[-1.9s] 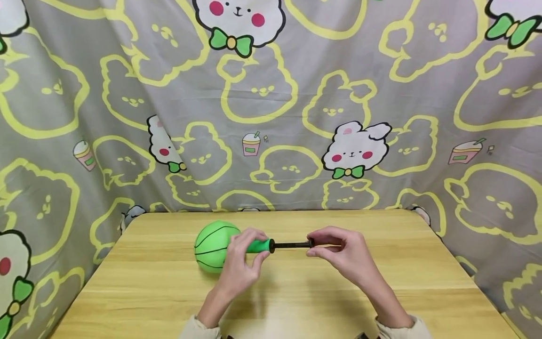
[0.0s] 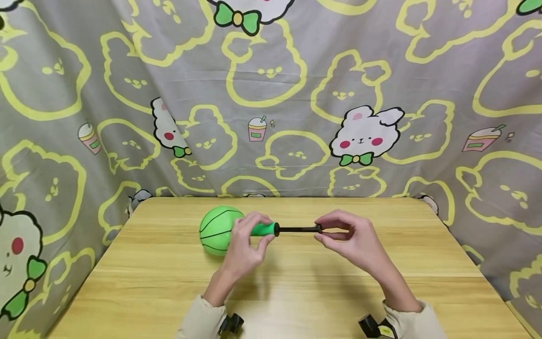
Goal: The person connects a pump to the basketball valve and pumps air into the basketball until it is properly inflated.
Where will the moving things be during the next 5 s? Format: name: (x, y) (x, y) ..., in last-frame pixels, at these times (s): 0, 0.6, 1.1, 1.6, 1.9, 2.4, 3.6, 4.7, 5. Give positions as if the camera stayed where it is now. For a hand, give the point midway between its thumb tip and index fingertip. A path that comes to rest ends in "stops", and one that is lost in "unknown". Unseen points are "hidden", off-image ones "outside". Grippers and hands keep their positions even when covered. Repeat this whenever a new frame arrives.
green and black hand pump: (273, 229) (272, 227) (275, 232) (278, 234) (281, 237) (285, 239) (275, 227) (274, 229) (276, 231)
left hand: (274, 232) (273, 230) (278, 235) (279, 238) (283, 241) (287, 244) (276, 229) (276, 232) (278, 235)
right hand: (318, 233) (326, 230) (313, 235) (303, 238) (297, 241) (299, 245) (331, 232) (301, 233) (294, 235)

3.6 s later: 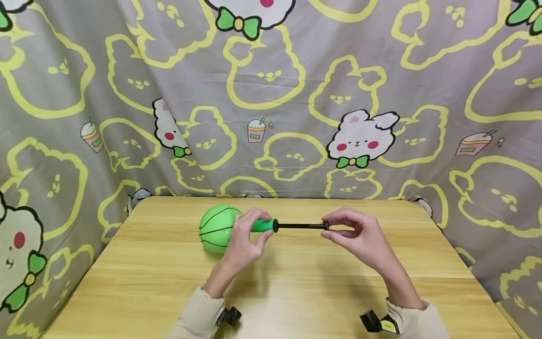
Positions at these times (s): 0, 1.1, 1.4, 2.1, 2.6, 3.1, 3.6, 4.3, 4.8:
right hand: (326, 230) (297, 231) (291, 233) (291, 233) (304, 229) (318, 226) (304, 230) (286, 237) (296, 237)

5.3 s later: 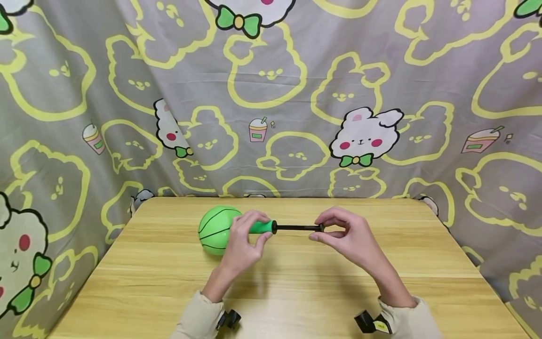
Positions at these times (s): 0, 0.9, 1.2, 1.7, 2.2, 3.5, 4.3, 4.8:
green and black hand pump: (270, 227) (274, 230) (280, 234) (276, 232) (270, 227) (279, 234) (274, 231) (267, 226)
left hand: (272, 230) (277, 235) (282, 239) (279, 235) (272, 230) (282, 238) (277, 233) (269, 228)
right hand: (316, 232) (297, 234) (290, 238) (302, 237) (317, 232) (293, 238) (304, 237) (320, 232)

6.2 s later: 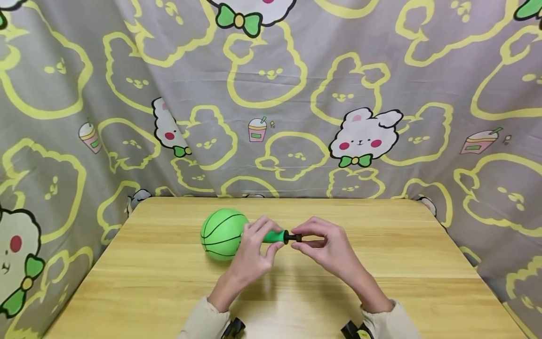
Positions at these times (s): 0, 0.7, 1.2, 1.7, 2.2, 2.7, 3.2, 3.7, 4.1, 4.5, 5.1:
green and black hand pump: (281, 236) (270, 229) (269, 227) (274, 231) (280, 237) (281, 236) (274, 231) (271, 229) (272, 231) (276, 233) (281, 236)
left hand: (284, 241) (272, 229) (271, 229) (276, 234) (282, 240) (283, 240) (276, 233) (274, 231) (275, 233) (279, 237) (284, 239)
right hand: (293, 241) (316, 234) (321, 231) (309, 235) (294, 240) (294, 241) (313, 236) (324, 232) (310, 233) (299, 237) (295, 239)

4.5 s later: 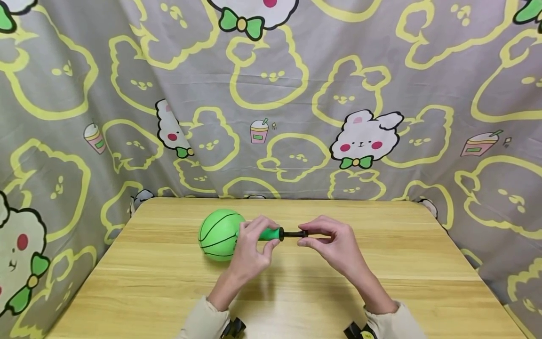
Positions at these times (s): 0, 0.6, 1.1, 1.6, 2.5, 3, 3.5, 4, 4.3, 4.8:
right hand: (300, 237) (296, 239) (310, 234) (323, 229) (297, 237) (292, 240) (305, 237) (323, 232) (325, 233) (313, 235)

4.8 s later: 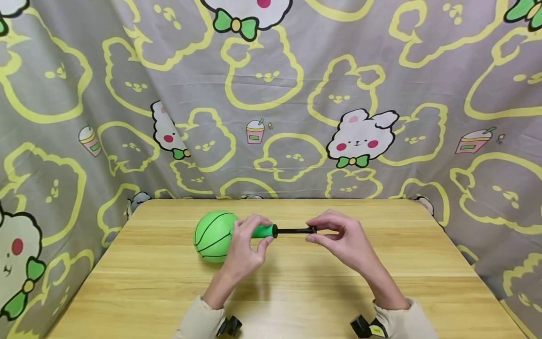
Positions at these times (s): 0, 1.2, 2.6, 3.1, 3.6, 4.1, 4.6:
green and black hand pump: (271, 231) (279, 236) (268, 229) (274, 233) (280, 238) (274, 233) (269, 229)
left hand: (273, 233) (282, 239) (270, 232) (277, 237) (283, 242) (276, 235) (271, 231)
right hand: (309, 234) (293, 241) (310, 231) (296, 236) (290, 241) (305, 237) (322, 231)

